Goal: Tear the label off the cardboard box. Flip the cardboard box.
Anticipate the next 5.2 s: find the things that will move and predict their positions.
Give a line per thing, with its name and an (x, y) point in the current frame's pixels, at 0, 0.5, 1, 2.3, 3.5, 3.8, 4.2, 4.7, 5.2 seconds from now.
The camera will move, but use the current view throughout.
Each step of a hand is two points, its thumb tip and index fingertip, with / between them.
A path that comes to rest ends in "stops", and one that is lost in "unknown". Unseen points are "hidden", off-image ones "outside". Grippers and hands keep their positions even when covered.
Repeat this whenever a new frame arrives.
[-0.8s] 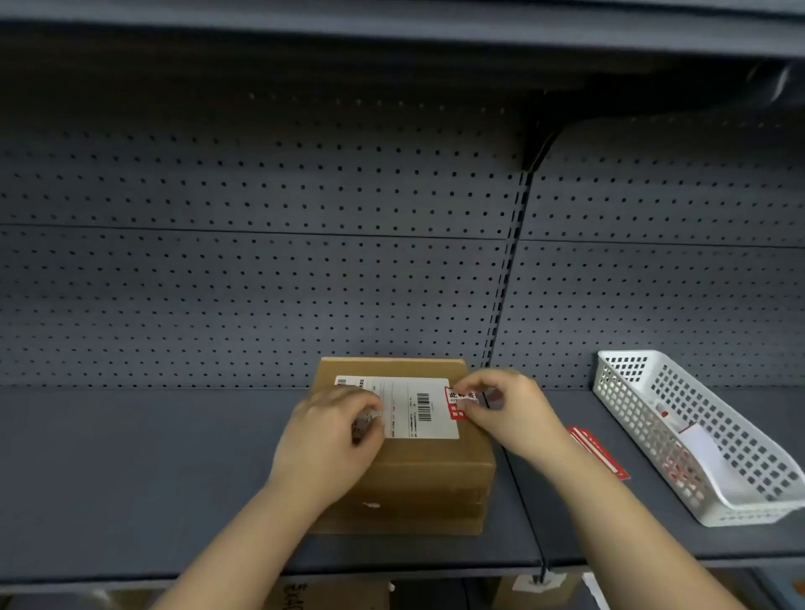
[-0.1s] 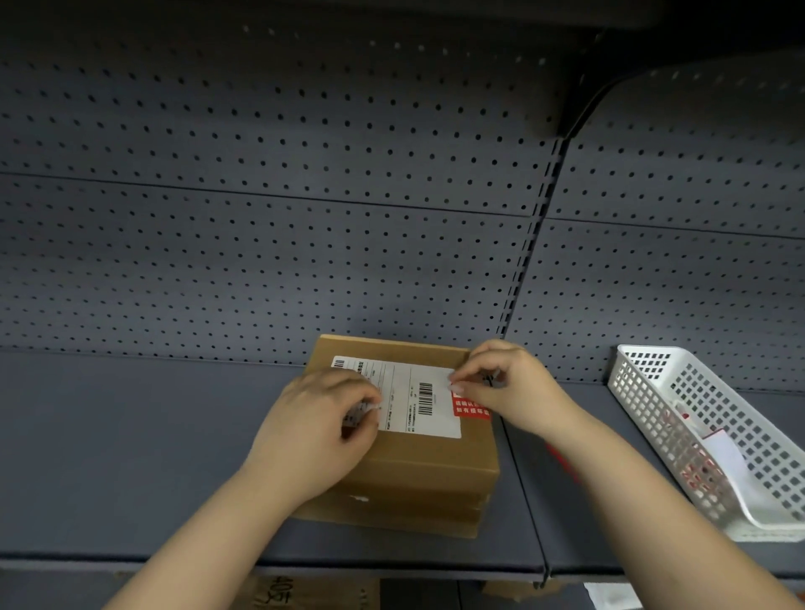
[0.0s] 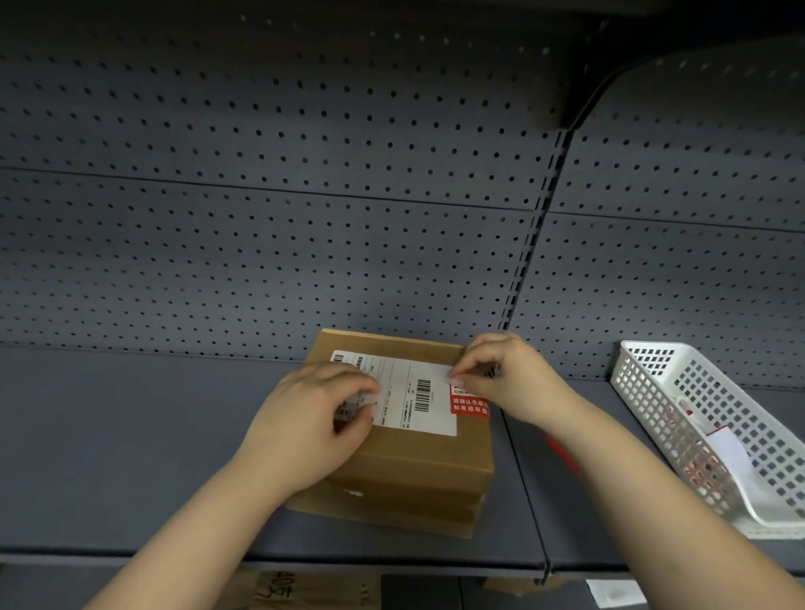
brown cardboard box: (394, 431) (394, 431) (394, 431) (394, 431) (394, 431) (382, 428) (398, 398) (400, 449) (403, 433)
red and white sticker label: (469, 399) (471, 401) (474, 403) (516, 410) (591, 437) (516, 386) (534, 362) (592, 473) (574, 481)
left hand: (369, 407)/(379, 388) (376, 407)/(400, 378) (379, 410)/(401, 379) (381, 409)/(400, 384) (364, 394)/(383, 356) (355, 353)/(347, 389) (353, 356)/(282, 292) (331, 462)/(303, 358) (330, 458)/(310, 385)
right hand: (448, 380)/(447, 378) (470, 376)/(466, 381) (470, 400)/(466, 376) (518, 385)/(511, 387) (578, 427)/(594, 422) (512, 369)/(513, 366) (529, 343)/(533, 340) (579, 457)/(578, 440) (572, 460)/(566, 442)

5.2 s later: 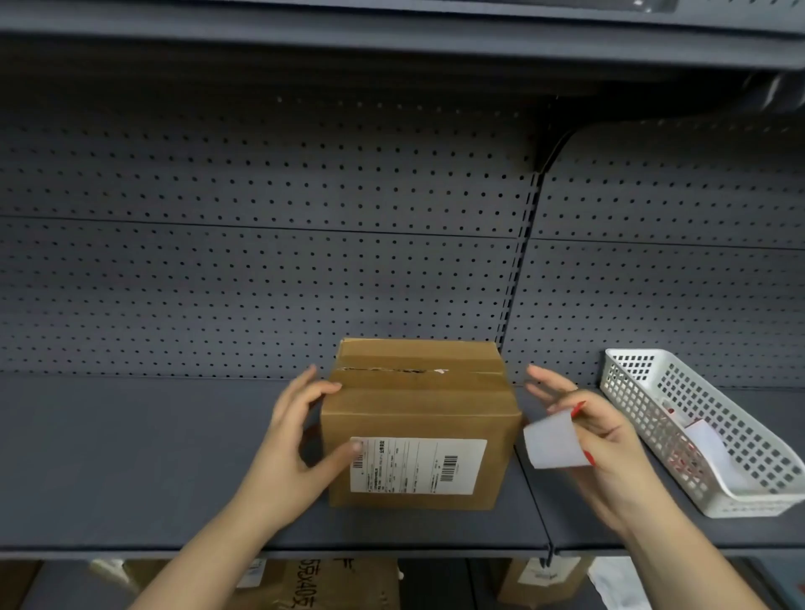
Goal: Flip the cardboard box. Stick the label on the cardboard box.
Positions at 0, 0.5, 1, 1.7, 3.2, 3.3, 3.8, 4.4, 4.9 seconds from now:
red and white sticker label: (556, 440) (439, 355) (433, 347) (427, 335) (424, 368) stops
left hand: (361, 443)/(342, 384) (484, 351)/(454, 293) (436, 316)/(434, 300) (407, 310)/(407, 298) (413, 349)/(400, 330) (404, 329)/(395, 308) (419, 386)/(408, 342) (420, 402)/(425, 356) (399, 422)/(399, 376)
right hand: (554, 426)/(551, 419) (443, 364)/(449, 344) (432, 366)/(444, 321) (459, 315)/(470, 301) (438, 352)/(447, 337) (450, 334)/(454, 322) (445, 377)/(455, 361) (443, 406)/(445, 376) (470, 428)/(486, 392)

